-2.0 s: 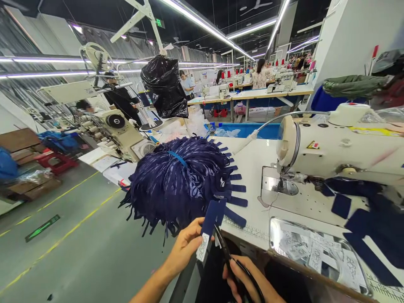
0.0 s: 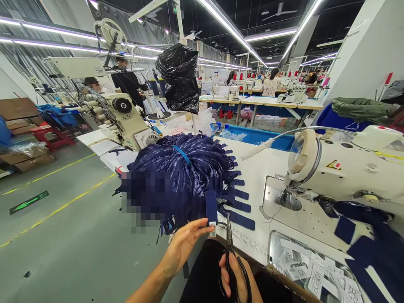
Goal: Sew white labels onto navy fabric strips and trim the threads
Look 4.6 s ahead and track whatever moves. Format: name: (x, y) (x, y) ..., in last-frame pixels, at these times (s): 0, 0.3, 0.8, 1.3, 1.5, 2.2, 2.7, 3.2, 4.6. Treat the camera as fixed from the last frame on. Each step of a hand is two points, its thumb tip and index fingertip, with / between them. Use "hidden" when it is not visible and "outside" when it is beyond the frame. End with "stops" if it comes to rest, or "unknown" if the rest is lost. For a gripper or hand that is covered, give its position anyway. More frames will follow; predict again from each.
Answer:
black scissors: (230, 251) (231, 251) (235, 246) (234, 247) (237, 248) (269, 268) (360, 243) (344, 238) (344, 238)
navy fabric strip: (211, 207) (209, 207) (214, 255) (216, 255) (219, 253) (231, 256) (251, 249) (244, 248) (247, 245)
left hand: (191, 228)/(207, 221) (198, 231)/(204, 222) (209, 249)/(214, 244) (209, 246)/(219, 243) (208, 244)/(217, 236) (219, 234)/(227, 238) (237, 226)/(244, 230) (229, 232)/(239, 234) (232, 239)/(239, 235)
right hand: (232, 252)/(221, 268) (231, 251)/(220, 266) (226, 256)/(220, 254) (222, 253)/(222, 254) (223, 252)/(224, 254) (256, 273)/(265, 278) (364, 250)/(368, 250) (301, 255)/(296, 251) (251, 227)/(243, 220)

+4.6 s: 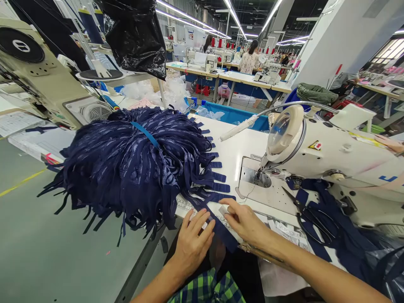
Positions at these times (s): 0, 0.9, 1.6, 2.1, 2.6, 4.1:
navy fabric strip: (223, 233) (225, 233) (225, 233) (225, 234) (202, 191) (180, 193)
white printed label: (224, 210) hidden hidden hidden (213, 218) (196, 225)
left hand: (208, 229)/(216, 224) (211, 228)/(216, 222) (210, 229)/(216, 223) (211, 229)/(216, 223) (203, 204)/(203, 210) (193, 202)/(193, 206)
right hand: (228, 214)/(219, 208) (224, 219)/(215, 212) (224, 217)/(215, 211) (228, 220)/(217, 213) (246, 214)/(241, 212) (205, 211)/(203, 221)

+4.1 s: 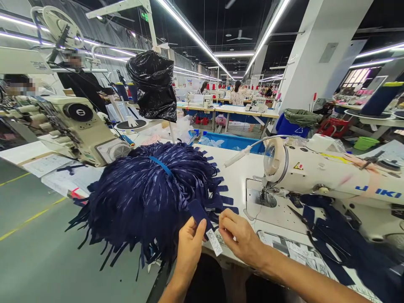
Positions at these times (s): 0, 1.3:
navy fabric strip: (199, 214) (220, 215)
white printed label: (215, 242) (230, 237)
left hand: (211, 220)/(210, 226) (228, 227)/(223, 223)
right hand: (222, 228)/(221, 239) (229, 225)/(236, 232)

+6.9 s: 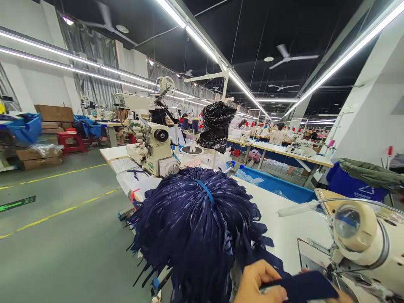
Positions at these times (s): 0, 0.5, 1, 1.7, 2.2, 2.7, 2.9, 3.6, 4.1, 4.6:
navy fabric strip: (302, 287) (290, 288) (280, 288) (327, 287) (340, 281) (338, 284) (337, 285) (332, 279) stops
left hand: (290, 296)/(281, 284) (292, 223)/(303, 247) unknown

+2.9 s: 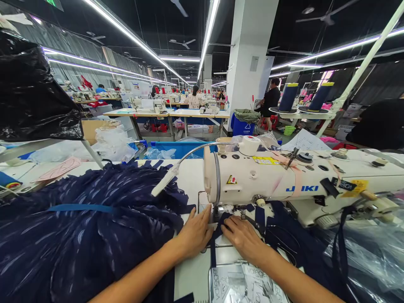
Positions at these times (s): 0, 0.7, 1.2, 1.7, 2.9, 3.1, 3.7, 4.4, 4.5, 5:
black scissors: (282, 239) hidden hidden hidden hidden hidden hidden hidden hidden (262, 232)
navy fabric strip: (218, 227) (215, 226) (217, 223) (217, 223) (217, 221) (217, 221) (217, 220) (219, 222) (226, 237) (201, 235)
left hand: (212, 229)/(213, 211) (217, 261)/(219, 223) (221, 262)/(220, 222) (221, 261)/(220, 221) (222, 253)/(219, 219) (223, 251)/(219, 217) (223, 245)/(220, 216) (222, 245)/(221, 218) (231, 258)/(228, 228) (198, 245)/(194, 248)
right hand: (228, 234)/(222, 229) (229, 225)/(221, 222) (231, 221)/(221, 217) (227, 219)/(219, 218) (228, 218)/(220, 215) (228, 216)/(218, 214) (226, 213)/(218, 213) (236, 222)/(232, 223) (241, 239)/(241, 240) (272, 235)/(268, 235)

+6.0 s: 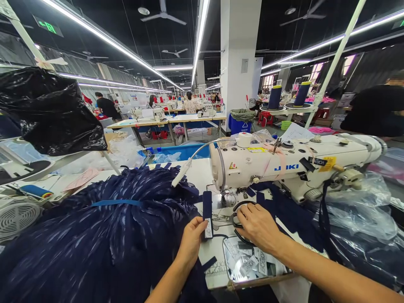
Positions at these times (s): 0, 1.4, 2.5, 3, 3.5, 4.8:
black scissors: (236, 219) (235, 260) (229, 255) (229, 251) (177, 218) (114, 229)
navy fabric strip: (207, 210) (204, 260) (205, 269) (205, 267) hidden hidden
tied bundle of navy strips: (107, 234) (107, 234) (107, 234) (107, 234) (107, 234) (129, 225)
left hand: (210, 221)/(205, 225) (185, 249)/(186, 253) (189, 250)/(186, 256) (189, 250)/(185, 256) unknown
right hand: (237, 225)/(240, 216) (235, 267)/(248, 272) (230, 262)/(235, 264) (230, 260)/(233, 260) (177, 224)/(172, 217) (107, 239)/(117, 241)

